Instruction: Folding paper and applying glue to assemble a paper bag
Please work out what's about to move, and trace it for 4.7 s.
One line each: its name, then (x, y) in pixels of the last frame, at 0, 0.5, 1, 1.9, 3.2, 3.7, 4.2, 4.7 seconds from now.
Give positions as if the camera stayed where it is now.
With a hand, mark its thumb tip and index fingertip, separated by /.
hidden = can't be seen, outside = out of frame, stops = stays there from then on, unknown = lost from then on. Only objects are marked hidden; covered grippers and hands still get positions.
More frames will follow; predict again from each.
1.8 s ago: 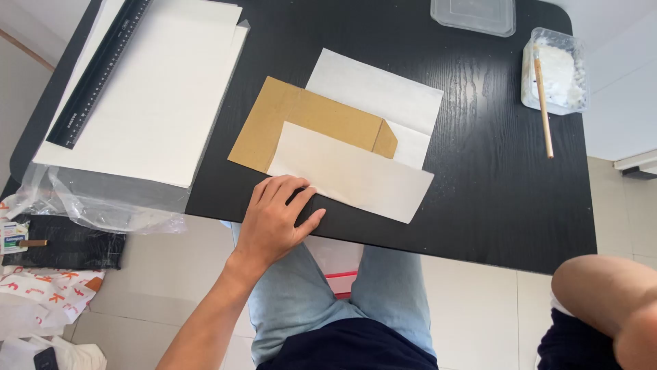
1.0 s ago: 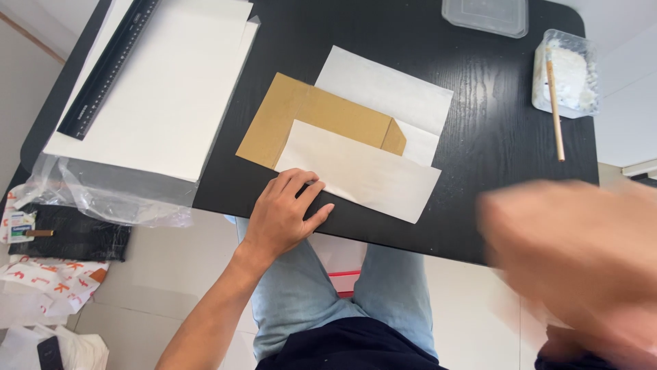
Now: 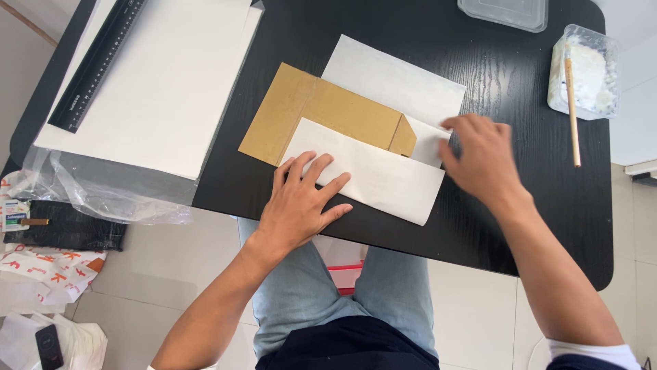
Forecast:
white paper sheet: (372, 162) (371, 162) (370, 162) (368, 164) (372, 138) (379, 149) (378, 148) (373, 133)
left hand: (350, 207)/(344, 179) (351, 206)/(345, 177) (353, 208)/(345, 177) (352, 208)/(344, 177) (362, 183)/(359, 159) (362, 183)/(372, 167) (362, 182)/(370, 158) (362, 182)/(370, 160)
right hand: (440, 142)/(442, 129) (456, 134)/(456, 120) (474, 136)/(461, 114) (409, 50)/(406, 58) (382, 129)/(387, 130) (391, 105)/(400, 109) (391, 94)/(396, 100) (379, 129)/(387, 133)

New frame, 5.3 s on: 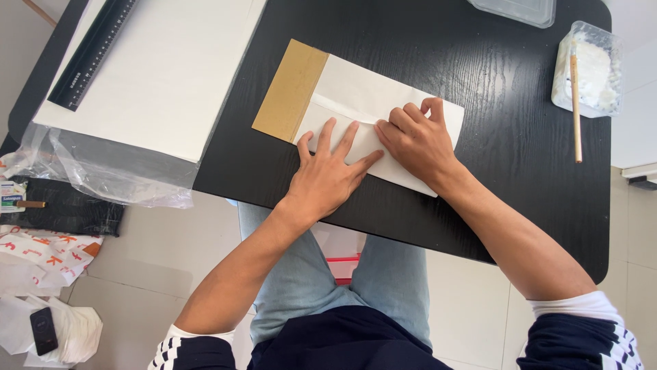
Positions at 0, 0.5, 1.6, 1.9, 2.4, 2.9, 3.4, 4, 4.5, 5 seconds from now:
white paper sheet: (374, 121) (376, 135) (372, 121) (373, 121) (375, 119) (378, 122) (381, 123) (382, 119) (380, 124) (377, 131)
brown cardboard template: (291, 90) (291, 90) (291, 90) (291, 90) (291, 90) (291, 90) (291, 90) (291, 90) (291, 90) (321, 54)
left hand: (365, 171)/(381, 150) (370, 177)/(387, 154) (373, 172)/(387, 153) (373, 172)/(387, 153) (374, 172)/(385, 155) (374, 172)/(384, 155) (344, 138)/(321, 103) (367, 160)/(373, 131) (366, 158)/(370, 129) (340, 134)/(318, 88)
right hand: (381, 123)/(388, 129) (390, 93)/(400, 103) (383, 124)/(388, 130) (385, 124)/(386, 131) (384, 145)/(381, 129) (398, 195)/(428, 154) (410, 192)/(435, 159) (337, 174)/(368, 130) (387, 184)/(425, 149) (434, 174)/(445, 153)

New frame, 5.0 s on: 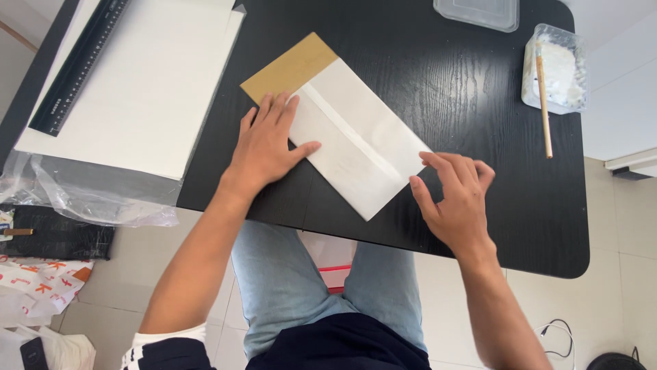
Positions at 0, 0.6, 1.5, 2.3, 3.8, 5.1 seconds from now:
white paper sheet: (354, 139) (333, 153) (333, 152) (335, 153) (332, 155) (335, 146)
brown cardboard template: (291, 69) (318, 66) (314, 63) (314, 65) (332, 62) (332, 62)
left hand: (319, 144)/(295, 100) (300, 103)/(303, 86) (296, 97)/(300, 83) (305, 116)/(307, 104) (320, 135)/(325, 127) (324, 145)/(324, 147)
right hand: (410, 177)/(420, 156) (334, 130)/(329, 104) (325, 118)/(320, 90) (329, 118)/(320, 94) (334, 120)/(329, 92) (344, 108)/(336, 83)

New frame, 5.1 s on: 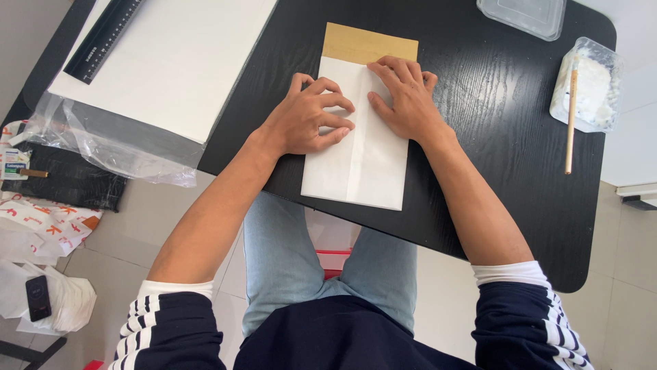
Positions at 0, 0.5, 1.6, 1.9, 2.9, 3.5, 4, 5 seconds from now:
left hand: (349, 129)/(348, 131) (349, 133)/(354, 133) (358, 141)/(350, 136) (360, 145)/(373, 108) (355, 176)/(348, 164) (356, 212)/(351, 177) (347, 173)/(350, 145) (360, 159)/(354, 141)

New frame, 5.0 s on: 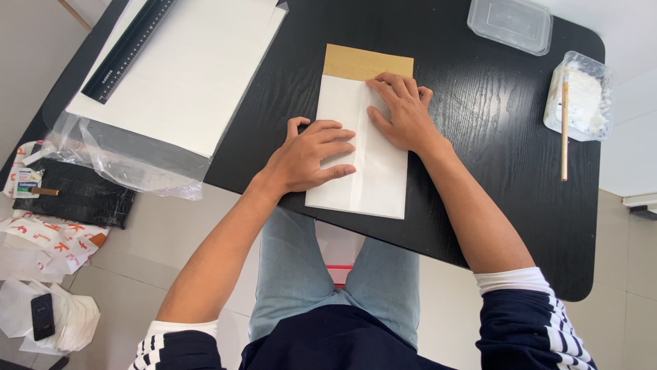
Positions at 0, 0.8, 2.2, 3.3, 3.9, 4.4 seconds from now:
white paper sheet: (360, 146) (361, 144) (373, 140) (368, 127) (366, 129) (366, 137)
brown cardboard template: (368, 63) (368, 63) (342, 64) (314, 67) (316, 65) (323, 69)
left hand: (359, 169)/(353, 153) (350, 146)/(349, 145) (337, 138)/(335, 135) (339, 143)/(330, 134) (339, 143)/(330, 135) (341, 147)/(333, 139)
right hand: (370, 110)/(368, 86) (369, 109)/(365, 85) (318, 229)/(326, 178) (352, 259)/(373, 219) (375, 141)/(406, 110) (384, 159)/(413, 126)

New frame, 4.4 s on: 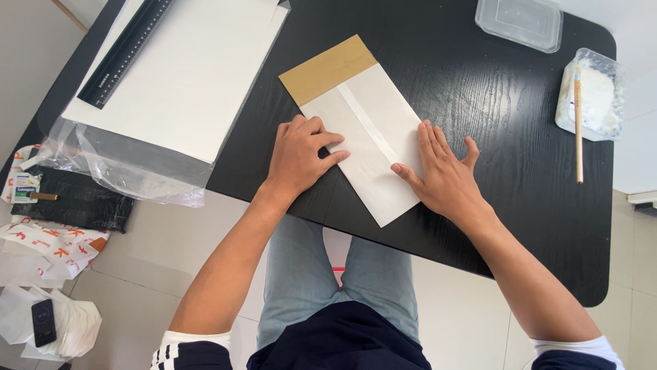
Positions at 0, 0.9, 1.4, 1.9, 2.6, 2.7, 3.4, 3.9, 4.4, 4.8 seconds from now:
brown cardboard template: (327, 70) (313, 80) (313, 83) (310, 84) stops
left hand: (347, 151)/(338, 142) (404, 124)/(402, 114) (403, 124)/(401, 115) (398, 126)/(398, 110) (338, 161)/(339, 139) stops
right hand: (392, 164)/(421, 128) (393, 168)/(418, 131) (415, 192)/(443, 154) (426, 227)/(451, 187) (367, 239)/(373, 196) (359, 242)/(364, 198) (332, 239)/(347, 192) (360, 256)/(373, 213) (398, 258)/(400, 230) (407, 247)/(408, 213)

